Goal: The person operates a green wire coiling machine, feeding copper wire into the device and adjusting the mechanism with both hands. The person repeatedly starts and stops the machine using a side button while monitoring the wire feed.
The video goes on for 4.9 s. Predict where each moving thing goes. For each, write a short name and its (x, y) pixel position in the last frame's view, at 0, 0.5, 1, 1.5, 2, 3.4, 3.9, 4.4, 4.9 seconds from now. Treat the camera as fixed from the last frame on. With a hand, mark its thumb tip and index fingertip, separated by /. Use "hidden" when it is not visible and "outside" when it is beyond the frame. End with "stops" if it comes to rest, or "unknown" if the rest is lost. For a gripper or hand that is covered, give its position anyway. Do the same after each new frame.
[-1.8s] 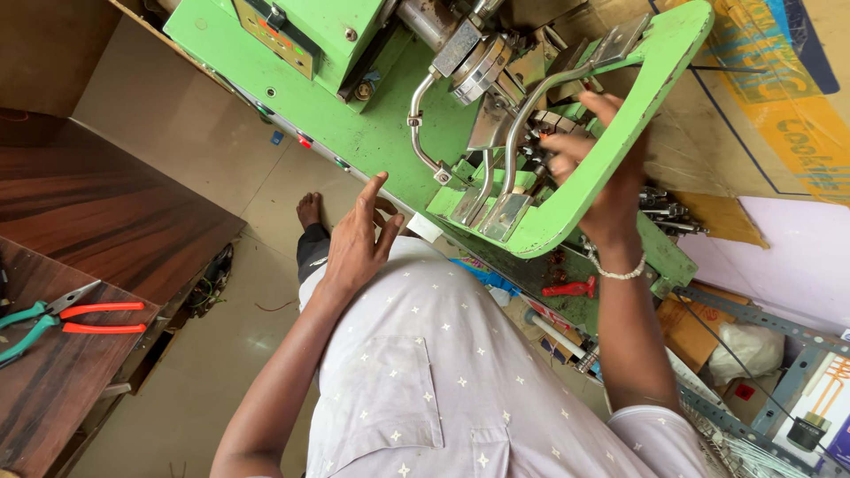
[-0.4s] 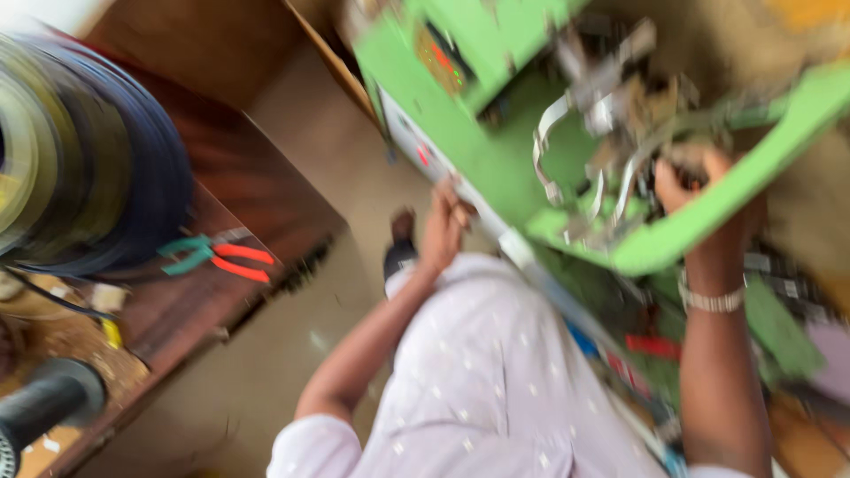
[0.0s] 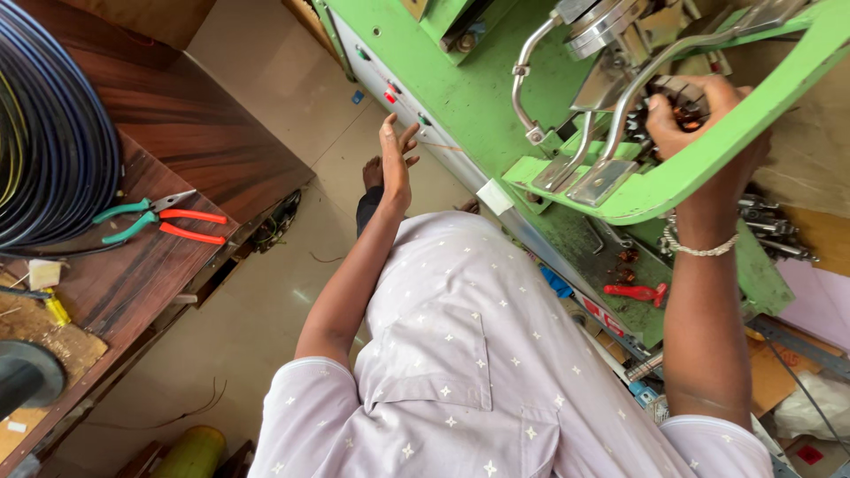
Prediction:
motor stator with copper windings: (672, 112) (668, 105) (684, 118) (682, 108) (731, 117) (723, 107) (723, 118) stops
left hand: (384, 131)/(395, 117) (379, 139)/(385, 123) (357, 145)/(361, 134) (366, 142)/(394, 143) (377, 154)/(401, 160) (424, 224)/(423, 228) (427, 214)/(425, 218) stops
right hand: (658, 110)/(680, 96) (658, 97)/(670, 84) (680, 103)/(692, 92) (710, 104)/(708, 91) (776, 150)/(734, 86) (763, 142)/(723, 87) (757, 150)/(726, 94) stops

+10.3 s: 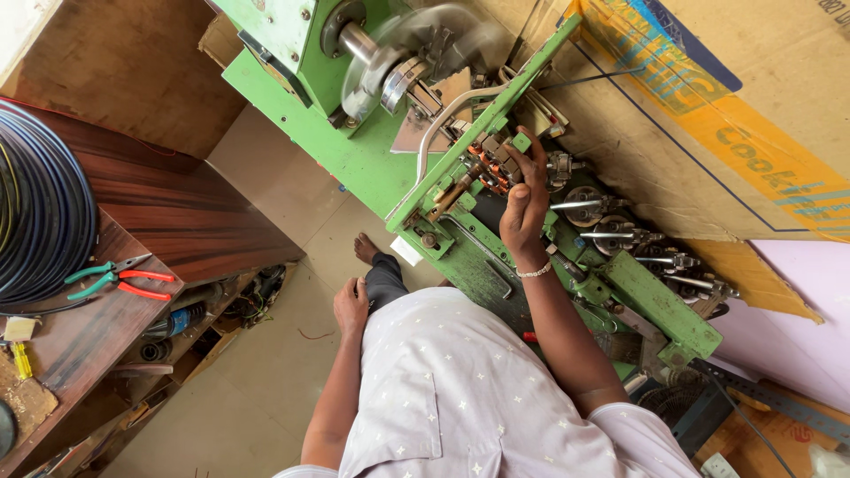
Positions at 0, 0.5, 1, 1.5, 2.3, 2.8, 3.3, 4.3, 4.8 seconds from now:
motor stator with copper windings: (495, 163) (500, 164) (481, 148) (481, 148) (481, 148) (481, 148) (481, 148) (474, 157) (480, 160)
steel lever handle: (635, 382) (635, 382) (635, 382) (624, 385) (609, 389) (681, 422) (676, 429) stops
metal winding flyer with curved arm: (385, 73) (385, 73) (385, 73) (385, 73) (373, 37) (363, 32) (364, 35) (361, 49) (361, 49)
left hand: (362, 278)/(361, 284) (321, 265)/(327, 269) (250, 168)/(270, 167) (287, 65)/(302, 77) (351, 180)/(355, 164) (357, 196)/(372, 167) (349, 192)/(372, 178) (442, 168)/(451, 146) (480, 180)/(478, 143)
right hand: (525, 186)/(505, 144) (525, 186)/(511, 143) (579, 207)/(583, 185) (617, 328)/(621, 313) (605, 416)/(592, 411) (760, 470)/(745, 462) (560, 219)/(574, 196) (457, 127)/(466, 120) (452, 133)/(461, 119)

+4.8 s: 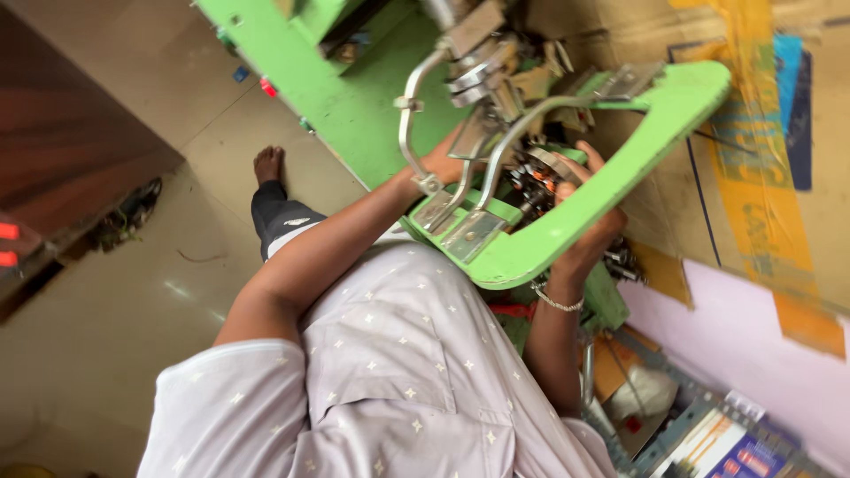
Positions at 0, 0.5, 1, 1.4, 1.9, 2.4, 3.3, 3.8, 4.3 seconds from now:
motor stator with copper windings: (547, 179) (551, 183) (551, 172) (546, 167) (552, 157) (552, 157) (553, 146) (558, 143) (548, 146)
steel lever handle: (587, 372) hidden hidden hidden hidden (574, 364) (562, 340) stops
metal winding flyer with curved arm: (474, 40) (474, 40) (474, 40) (474, 40) (474, 40) (502, 25) stops
left hand: (502, 167)/(507, 125) (517, 159)/(524, 128) (513, 143)/(518, 135) (496, 140)/(503, 130) (493, 154)/(498, 121) (427, 148)/(439, 149) outside (441, 31)/(454, 21) (545, 21)/outside
right hand: (568, 178)/(570, 156) (573, 192)/(575, 183) (575, 178)/(574, 152) (571, 181)/(573, 155) (620, 196)/(610, 158) (601, 374)/(569, 369) (588, 132)/(606, 116) (540, 144)/(583, 109) (533, 146)/(569, 110)

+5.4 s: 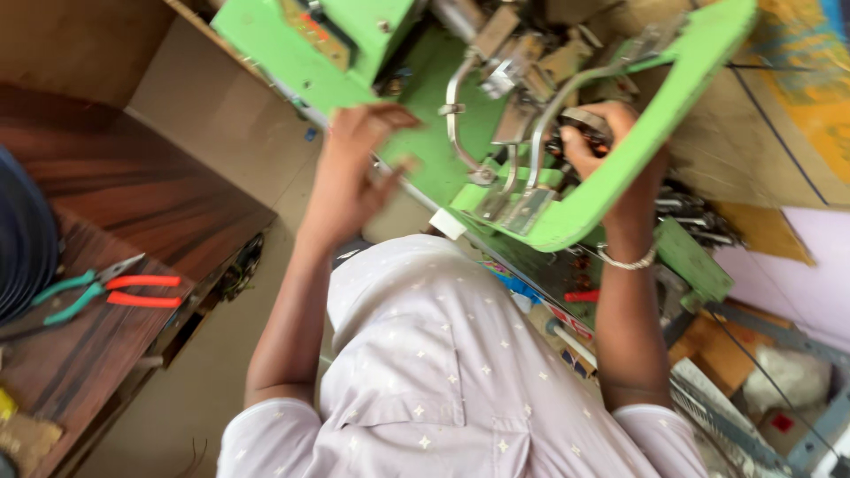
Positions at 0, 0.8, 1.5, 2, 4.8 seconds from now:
left hand: (402, 172)/(404, 136) (264, 127)/(269, 111) (342, 232)/(355, 236) (374, 218)/(382, 224) (460, 285)/(474, 259)
right hand: (567, 129)/(583, 114) (572, 130)/(584, 117) (642, 151)/(623, 124) (683, 170)/(645, 127) unknown

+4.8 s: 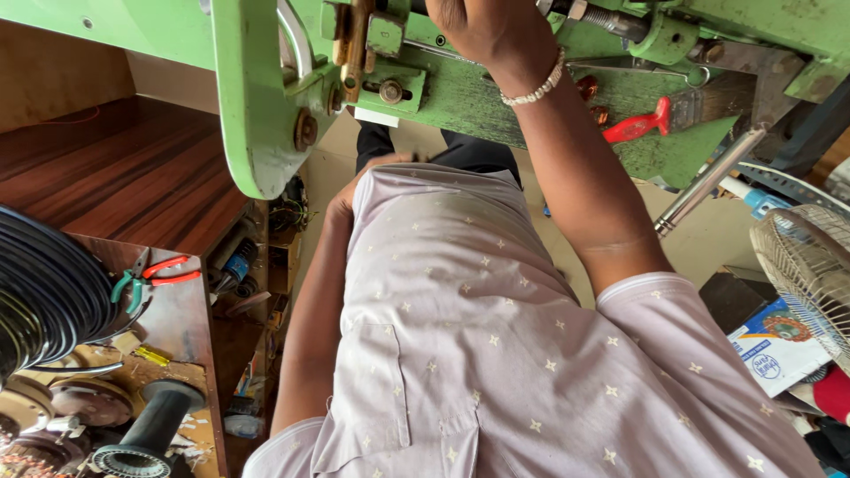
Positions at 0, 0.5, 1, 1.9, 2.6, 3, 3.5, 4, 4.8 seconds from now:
left hand: (408, 199)/(419, 163) (372, 181)/(369, 176) (370, 244)/(379, 245) (361, 231)/(368, 231) (360, 203)/(365, 198) (357, 235)/(369, 227) (376, 243)/(390, 203) (368, 242)/(371, 223) (360, 233)/(373, 197)

